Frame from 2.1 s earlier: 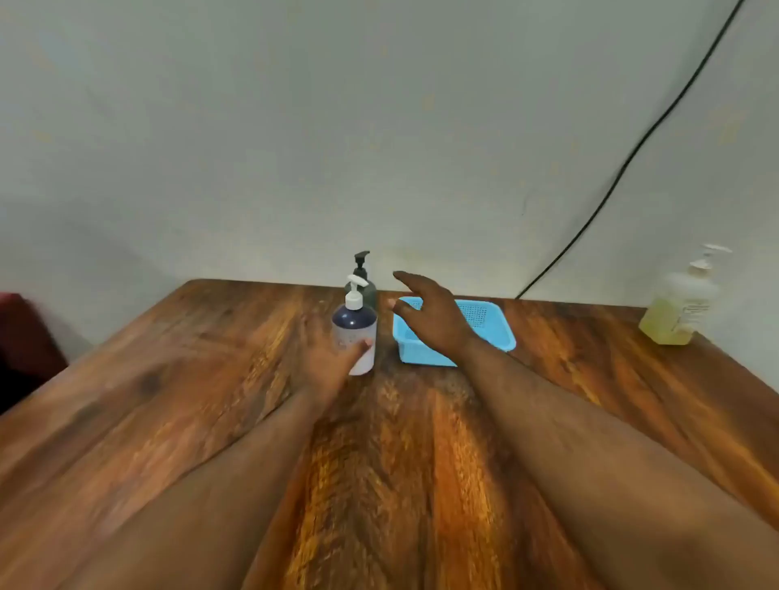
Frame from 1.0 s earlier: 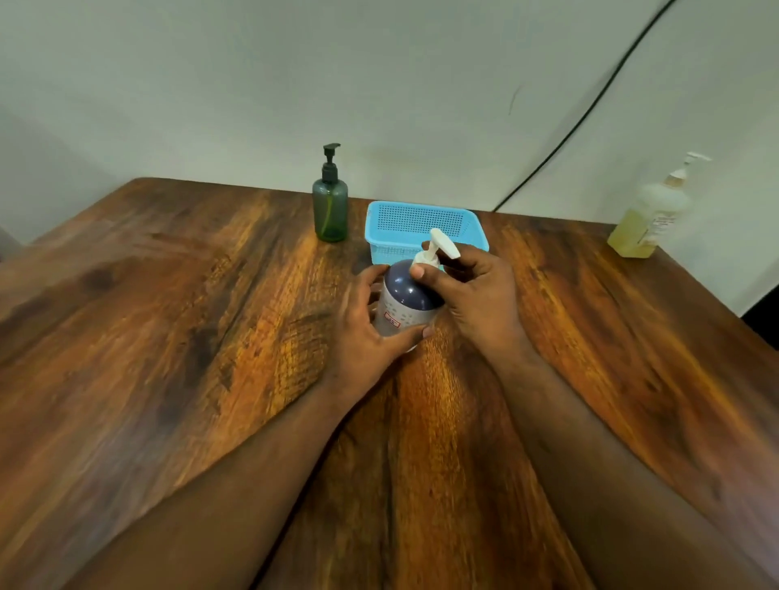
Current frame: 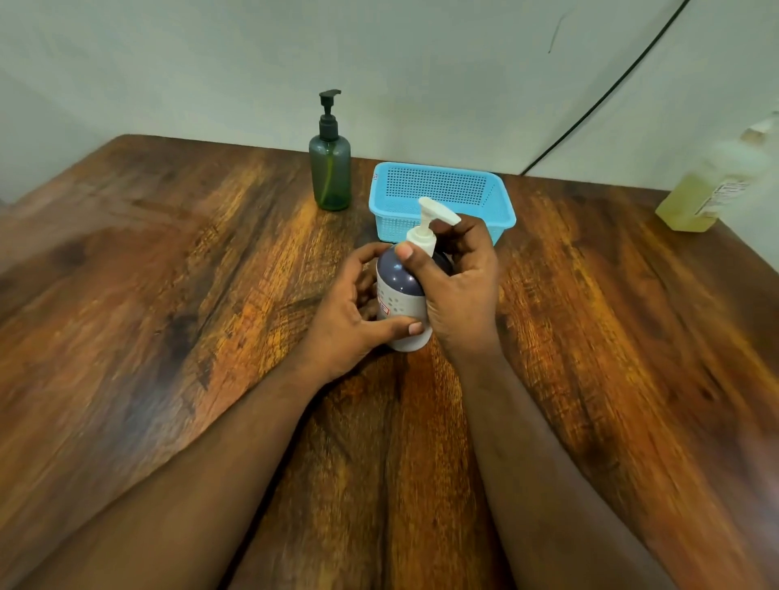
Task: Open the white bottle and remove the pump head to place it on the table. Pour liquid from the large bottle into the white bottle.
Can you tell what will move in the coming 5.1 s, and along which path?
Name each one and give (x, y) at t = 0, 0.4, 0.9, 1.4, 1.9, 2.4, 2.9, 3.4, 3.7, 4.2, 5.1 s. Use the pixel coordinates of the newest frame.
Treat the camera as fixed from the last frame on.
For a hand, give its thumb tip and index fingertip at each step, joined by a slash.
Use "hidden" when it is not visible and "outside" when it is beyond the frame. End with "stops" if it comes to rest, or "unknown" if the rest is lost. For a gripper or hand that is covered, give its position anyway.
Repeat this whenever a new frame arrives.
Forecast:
small white pump head: (421, 238) (420, 239) (419, 241) (421, 238) (421, 229) (483, 135) (568, 184) (459, 337) (452, 344) (431, 348) (445, 334)
left hand: (413, 328)/(393, 253) (413, 332)/(392, 254) (411, 330)/(390, 255) (412, 329)/(390, 254) (413, 330)/(389, 256) (415, 330)/(391, 252) (418, 334)/(391, 252) (416, 328)/(388, 250) (413, 324)/(388, 245) (408, 307)/(338, 223) (489, 343)/(493, 330)
right hand: (401, 245)/(430, 223) (404, 249)/(433, 218) (427, 247)/(443, 206) (407, 248)/(430, 205) (414, 241)/(436, 195) (477, 156)/(531, 56) (546, 210)/(641, 151) (469, 350)/(459, 340) (464, 352)/(448, 340) (473, 349)/(456, 335) (489, 350)/(466, 329)

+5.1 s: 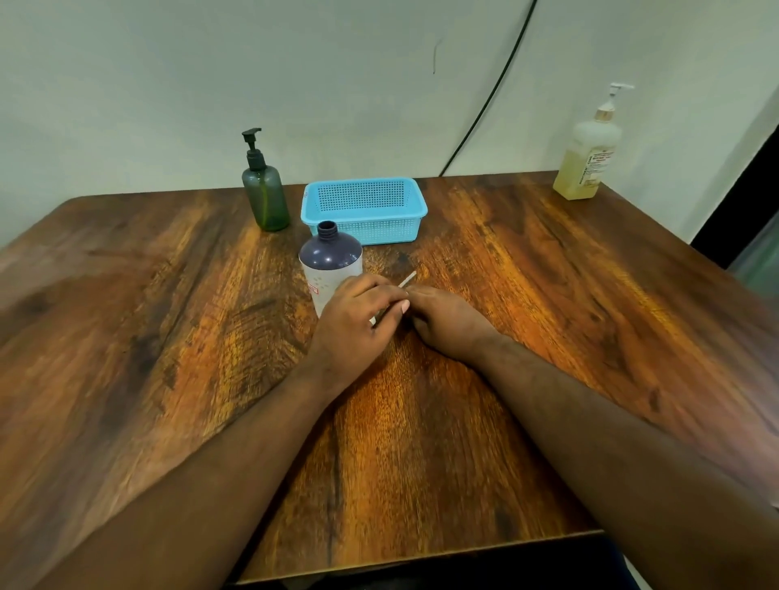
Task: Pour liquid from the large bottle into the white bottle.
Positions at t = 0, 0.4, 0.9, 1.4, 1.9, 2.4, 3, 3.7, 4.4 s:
small white pump head: (380, 311) (381, 279) (364, 319) stops
large translucent bottle of yellow liquid: (587, 159) (587, 159) (587, 159) (587, 159) (587, 159) (587, 159) (575, 162) (551, 189) (459, 264)
white pump head with cream collar: (605, 113) (605, 113) (605, 113) (605, 113) (605, 113) (605, 113) (590, 116) (574, 124) (477, 195)
left hand: (401, 301)/(403, 291) (408, 304)/(412, 292) (414, 303)/(415, 292) (470, 274)/(463, 244) (528, 248)/(542, 212) (520, 247)/(539, 214) (523, 250)/(526, 226) (540, 255)/(520, 206) (434, 270)/(445, 246)
right hand: (414, 315)/(394, 302) (405, 310)/(382, 293) (391, 312)/(374, 282) (494, 260)/(486, 245) (563, 205)/(569, 192) (573, 160)/(621, 142) (551, 169)/(597, 147) (536, 193)/(574, 168) (492, 281)/(507, 248)

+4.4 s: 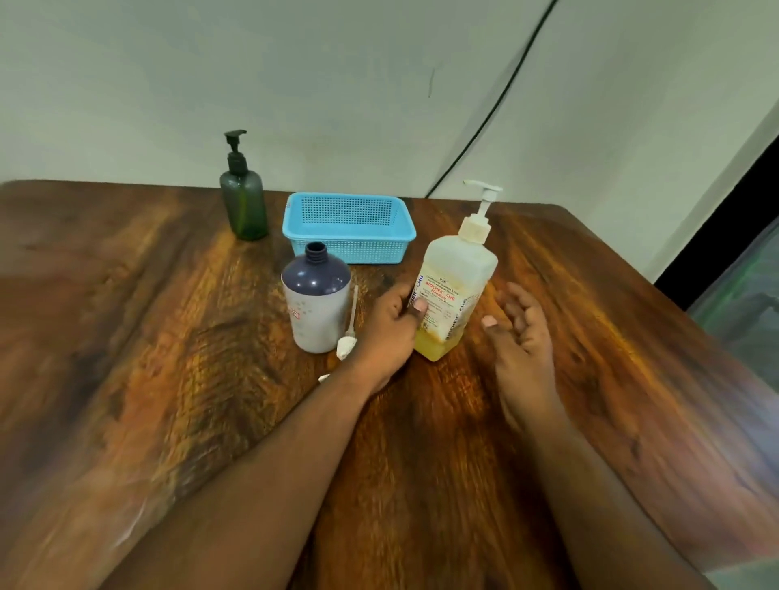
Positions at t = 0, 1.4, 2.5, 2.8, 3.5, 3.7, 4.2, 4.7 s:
white pump head with cream collar: (475, 229) (456, 228) (459, 234) (460, 233) (460, 231) stops
left hand: (424, 301)/(436, 277) (456, 325)/(421, 255) (453, 329)/(418, 259) (451, 329)/(420, 262) (453, 327)/(417, 257) stops
right hand: (484, 318)/(500, 284) (452, 238)/(462, 217) (473, 239)/(484, 202) (462, 240)/(462, 239) (443, 236)/(460, 220) (456, 234)/(457, 214) (462, 236)/(473, 177) (451, 228)/(465, 185)

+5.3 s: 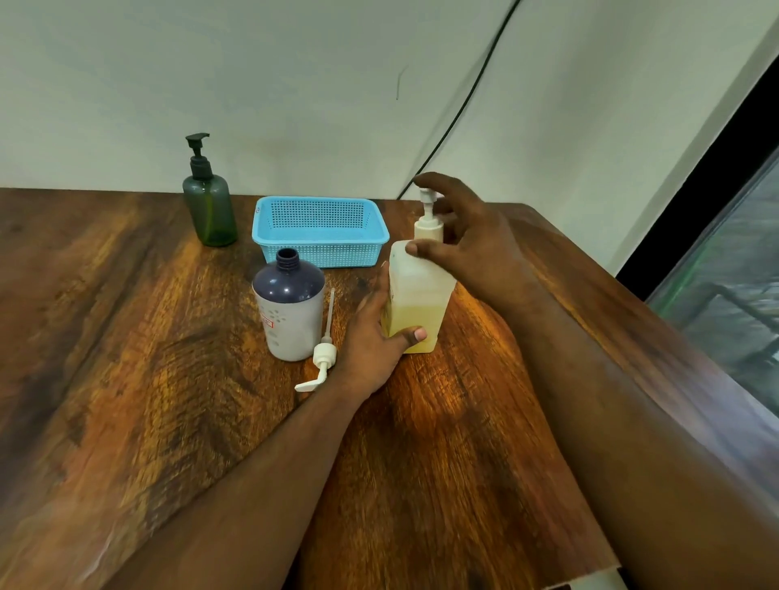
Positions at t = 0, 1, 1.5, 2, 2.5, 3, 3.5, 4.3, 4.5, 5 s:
large translucent bottle of yellow liquid: (420, 296) (421, 294) (422, 295) (420, 295) (421, 293) (422, 294) (416, 295) (367, 261) (368, 255) (368, 251)
white pump head with cream collar: (428, 230) (446, 188) (574, 122) (512, 260) (455, 329) (443, 337) stops
left hand: (427, 329)/(389, 267) (425, 327)/(387, 263) (423, 326)/(389, 262) (426, 325)/(388, 260) (424, 325)/(392, 263) (433, 318)/(382, 248) (305, 298)/(245, 244) (307, 305)/(270, 253) stops
right hand: (408, 241)/(418, 171) (438, 191)/(449, 117) (539, 131)/(608, 53) (491, 274)/(521, 265) (447, 333)/(456, 302) (432, 323)/(460, 274) (405, 307)/(441, 240) (351, 272)/(346, 200) (351, 264)/(341, 190) (353, 267)/(333, 191)

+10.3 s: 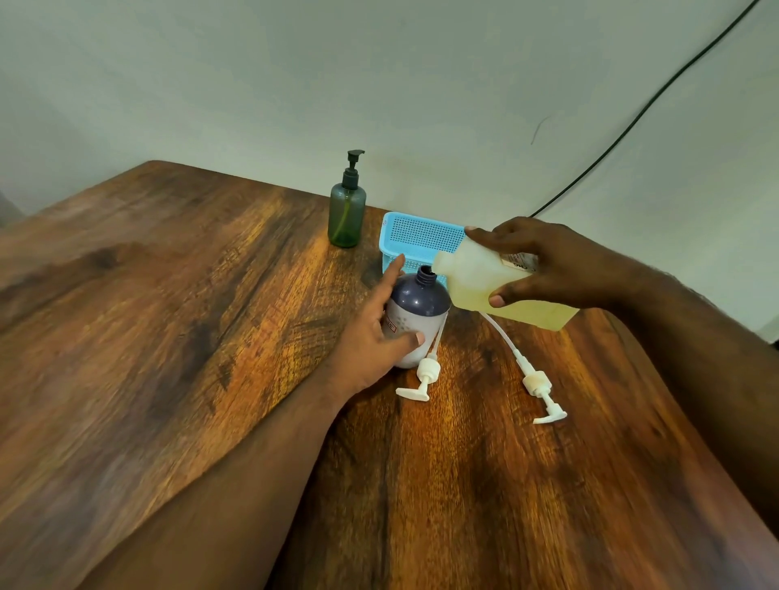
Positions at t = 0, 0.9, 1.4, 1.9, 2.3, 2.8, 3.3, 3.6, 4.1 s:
left hand: (419, 338)/(403, 256) (426, 332)/(384, 245) (432, 331)/(385, 252) (376, 283)/(388, 265) stops

